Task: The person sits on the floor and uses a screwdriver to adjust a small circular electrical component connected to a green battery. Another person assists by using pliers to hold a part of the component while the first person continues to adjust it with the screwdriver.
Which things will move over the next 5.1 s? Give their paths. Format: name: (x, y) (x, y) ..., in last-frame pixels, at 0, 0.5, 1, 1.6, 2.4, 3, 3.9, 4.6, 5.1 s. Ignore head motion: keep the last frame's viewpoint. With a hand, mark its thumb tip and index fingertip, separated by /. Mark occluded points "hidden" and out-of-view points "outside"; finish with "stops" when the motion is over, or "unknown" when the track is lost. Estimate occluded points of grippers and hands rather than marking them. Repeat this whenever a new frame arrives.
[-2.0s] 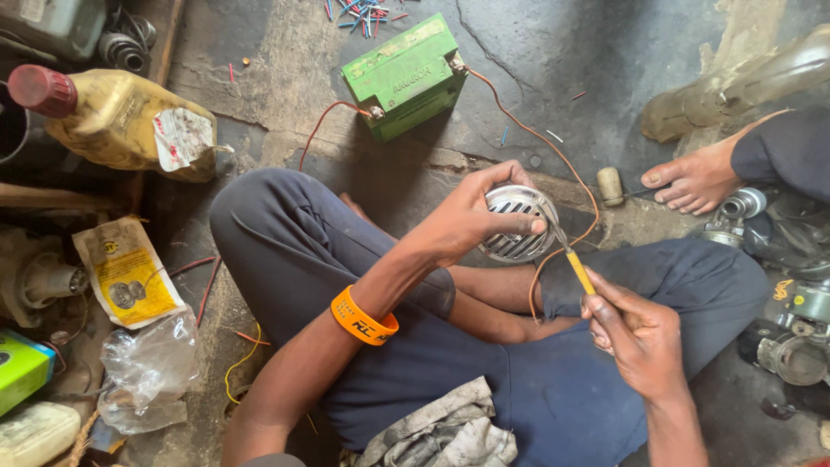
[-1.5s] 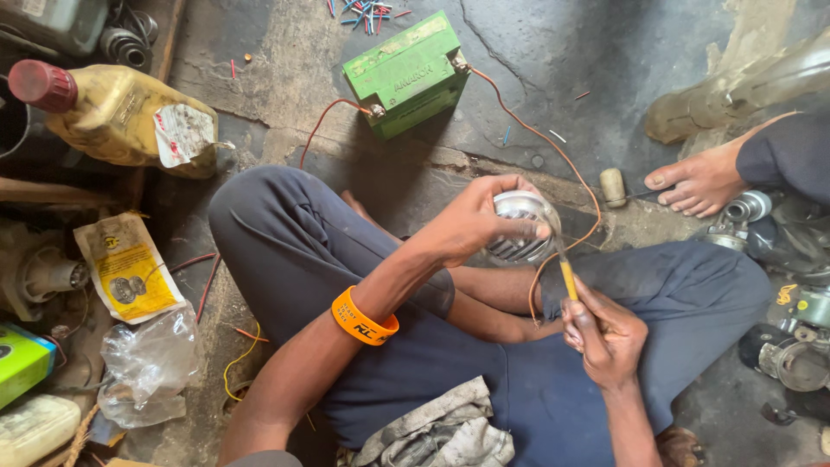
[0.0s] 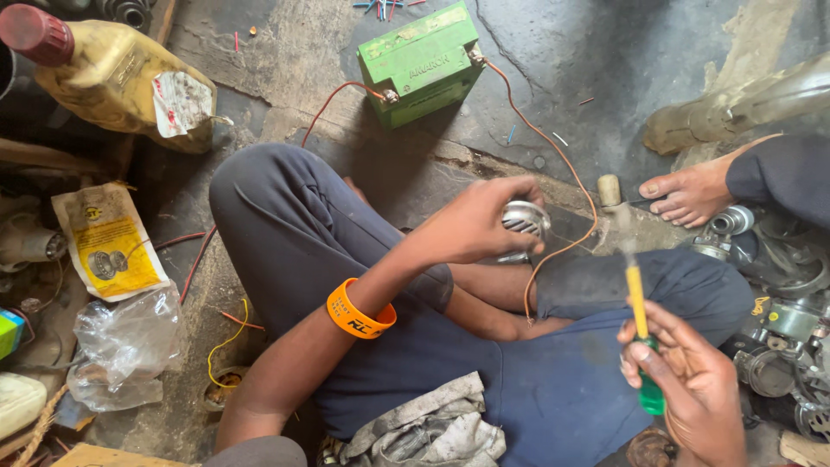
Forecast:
round chrome horn with slotted grille: (521, 226) (524, 201) (522, 203) (531, 203) (532, 202) (535, 201) (515, 135) (513, 148) (541, 166)
green and yellow screwdriver: (638, 309) (597, 299) (594, 300) (593, 300) (586, 297) (581, 302) (564, 211) (560, 220) (550, 252)
left hand: (540, 248)/(536, 211) (545, 213)/(533, 179) (544, 217)/(535, 177) (534, 218)/(543, 180) (537, 218)/(543, 183) (542, 215)/(548, 179) (523, 145)/(524, 110) (519, 158)/(522, 122) (545, 178)/(554, 148)
right hand: (635, 351)/(632, 303) (613, 355)/(609, 310) (614, 353)/(607, 308) (625, 337)/(595, 318) (610, 345)/(598, 316) (617, 333)/(575, 326) (596, 236)/(570, 231) (583, 249)/(570, 236) (558, 263)/(546, 254)

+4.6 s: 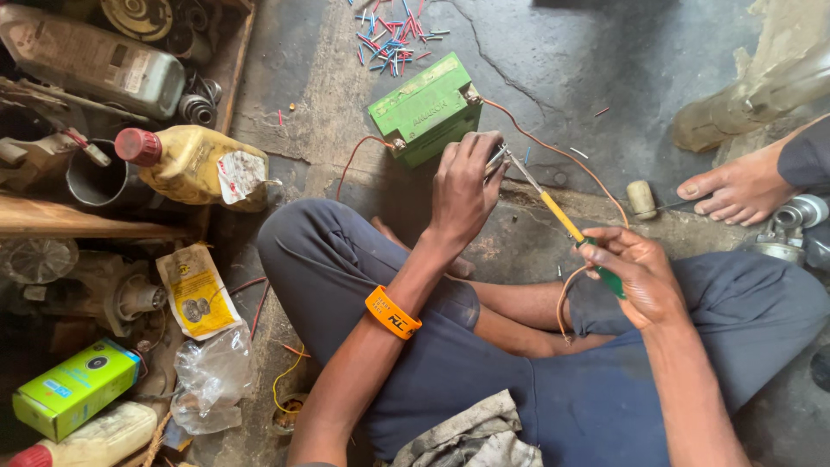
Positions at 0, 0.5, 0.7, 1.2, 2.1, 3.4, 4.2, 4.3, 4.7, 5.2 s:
round chrome horn with slotted grille: (494, 160) (522, 173) (522, 176) (525, 185) (530, 191) (541, 204) (544, 207) (543, 206) (547, 210) (557, 209)
green and yellow screwdriver: (565, 222) (560, 255) (564, 257) (578, 263) (578, 274) (585, 289) (588, 292) (588, 291) (588, 299) (599, 303)
left hand: (502, 168)/(497, 135) (529, 183)/(530, 154) (532, 184)/(532, 157) (533, 193)/(535, 164) (535, 203)/(539, 169) (544, 217)/(549, 184) (548, 217)/(552, 186) (548, 218)/(552, 188) (551, 222)/(554, 192) (566, 215)/(575, 188)
right hand: (591, 249)/(580, 237) (568, 265)/(558, 257) (561, 266)/(548, 252) (564, 258)/(567, 249) (571, 246)/(550, 243) (567, 258)/(557, 247) (567, 257)/(561, 241) (577, 250)/(562, 236) (570, 267)/(565, 241) (593, 251)/(572, 232)

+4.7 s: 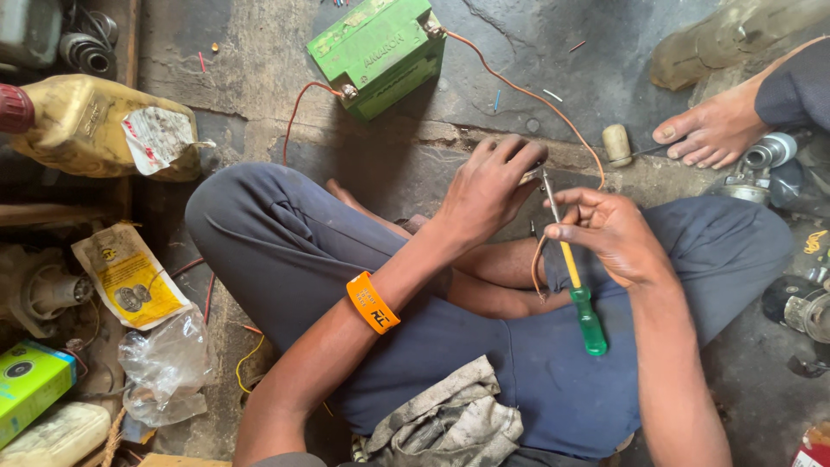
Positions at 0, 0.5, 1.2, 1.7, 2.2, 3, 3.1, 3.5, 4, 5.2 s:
round chrome horn with slotted grille: (530, 174) (541, 172) (540, 173) (541, 166) (543, 166) (544, 173) (546, 174) (552, 182) (558, 189) (556, 190)
green and yellow screwdriver: (571, 265) (585, 270) (579, 271) (578, 261) (587, 256) (596, 260) (597, 261) (587, 265) (606, 257) (601, 246)
left hand: (534, 187)/(538, 154) (550, 179)/(560, 148) (545, 181)/(550, 156) (547, 178)/(552, 149) (548, 178)/(553, 146) (549, 185)/(554, 153) (550, 185)/(554, 154) (552, 193)/(559, 163) (554, 200)/(561, 178) (557, 199)/(559, 181)
right hand: (552, 233)/(546, 205) (580, 217)/(555, 196) (574, 209)/(548, 205) (571, 210)/(549, 200) (571, 205)/(555, 194) (576, 201)/(557, 199) (578, 204)/(560, 199) (576, 199)/(578, 193) (568, 196)/(568, 198) (568, 192)/(564, 202)

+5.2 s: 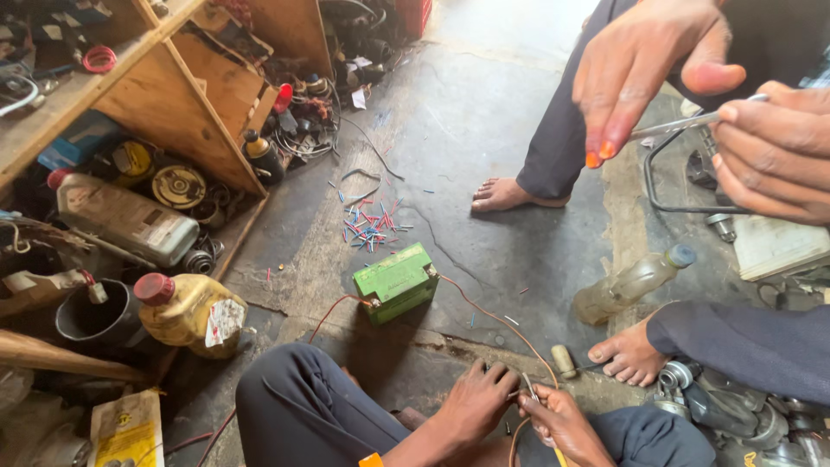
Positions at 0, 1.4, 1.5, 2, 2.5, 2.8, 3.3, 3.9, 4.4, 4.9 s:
round chrome horn with slotted grille: (511, 393) (498, 377) (499, 380) (498, 378) (490, 380) (480, 377) (451, 352) (451, 345) (440, 335) (460, 355)
green and yellow screwdriver: (558, 451) (546, 444) (543, 444) (548, 435) (515, 403) (517, 395) (521, 401) (486, 378) (470, 329) (470, 329)
left hand: (513, 401)/(512, 385) (486, 383)/(494, 369) (485, 385)/(493, 371) (482, 387)/(494, 366) (484, 386)/(489, 369) (483, 384)/(483, 364) (465, 338)/(458, 333) (458, 330)/(455, 324) (422, 323)/(442, 314) (436, 344)/(449, 324)
right hand: (523, 399)/(522, 409) (510, 382)/(503, 387) (506, 382)/(504, 393) (509, 385)/(507, 393) (504, 389)/(502, 391) (503, 388)/(503, 393) (517, 377)/(513, 366) (491, 378)/(496, 351) (481, 395)/(476, 381) (468, 401)/(482, 388)

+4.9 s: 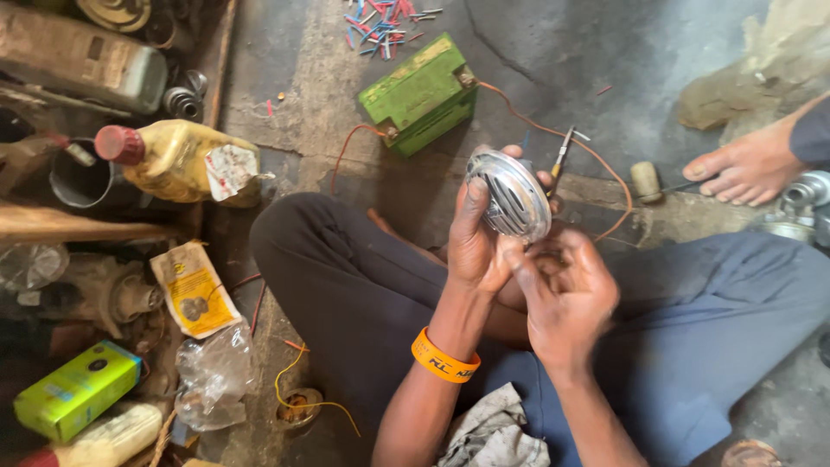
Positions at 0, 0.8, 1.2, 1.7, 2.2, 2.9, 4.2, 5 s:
round chrome horn with slotted grille: (508, 196) (519, 199) (445, 188) (453, 180) (455, 175) (449, 172) (464, 176) (458, 175)
green and yellow screwdriver: (555, 175) (555, 175) (555, 175) (555, 175) (467, 219) (411, 313) (403, 318) (259, 376)
left hand: (474, 185)/(495, 152) (515, 182)/(505, 172) (457, 173)/(442, 171) (459, 161)/(445, 155) (462, 158)/(448, 154) (460, 158)/(443, 153) (483, 170)/(469, 152) (477, 168)/(459, 151)
right hand: (516, 252)/(536, 235) (515, 242)/(521, 222) (710, 305)/(798, 289) (715, 244)/(751, 227) (532, 233)/(547, 234) (568, 347)/(561, 307) (575, 323)/(554, 294) (551, 329)/(516, 318)

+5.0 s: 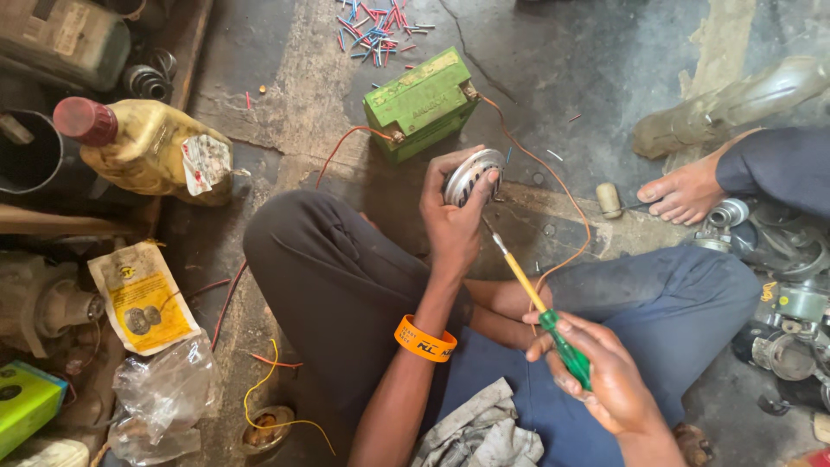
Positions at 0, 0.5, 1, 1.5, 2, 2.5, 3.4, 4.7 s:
round chrome horn with slotted grille: (475, 179) (473, 180) (474, 184) (476, 183) (488, 189) (495, 187) stops
green and yellow screwdriver: (537, 302) (556, 296) (557, 299) (550, 305) (531, 317) (545, 310) (548, 323) (550, 323)
left hand: (494, 173)/(476, 157) (494, 175)/(477, 159) (493, 176)/(474, 161) (496, 178)/(479, 162) (511, 186)/(495, 168) (515, 185)/(498, 170) (512, 182)/(493, 170) (516, 186)/(500, 169)
right hand: (564, 323)/(526, 316) (604, 319)/(576, 294) (600, 327)/(583, 296) (575, 344)/(565, 311) (541, 310)/(511, 301) (545, 301)/(524, 293) (553, 302)/(522, 303) (554, 302)/(522, 304)

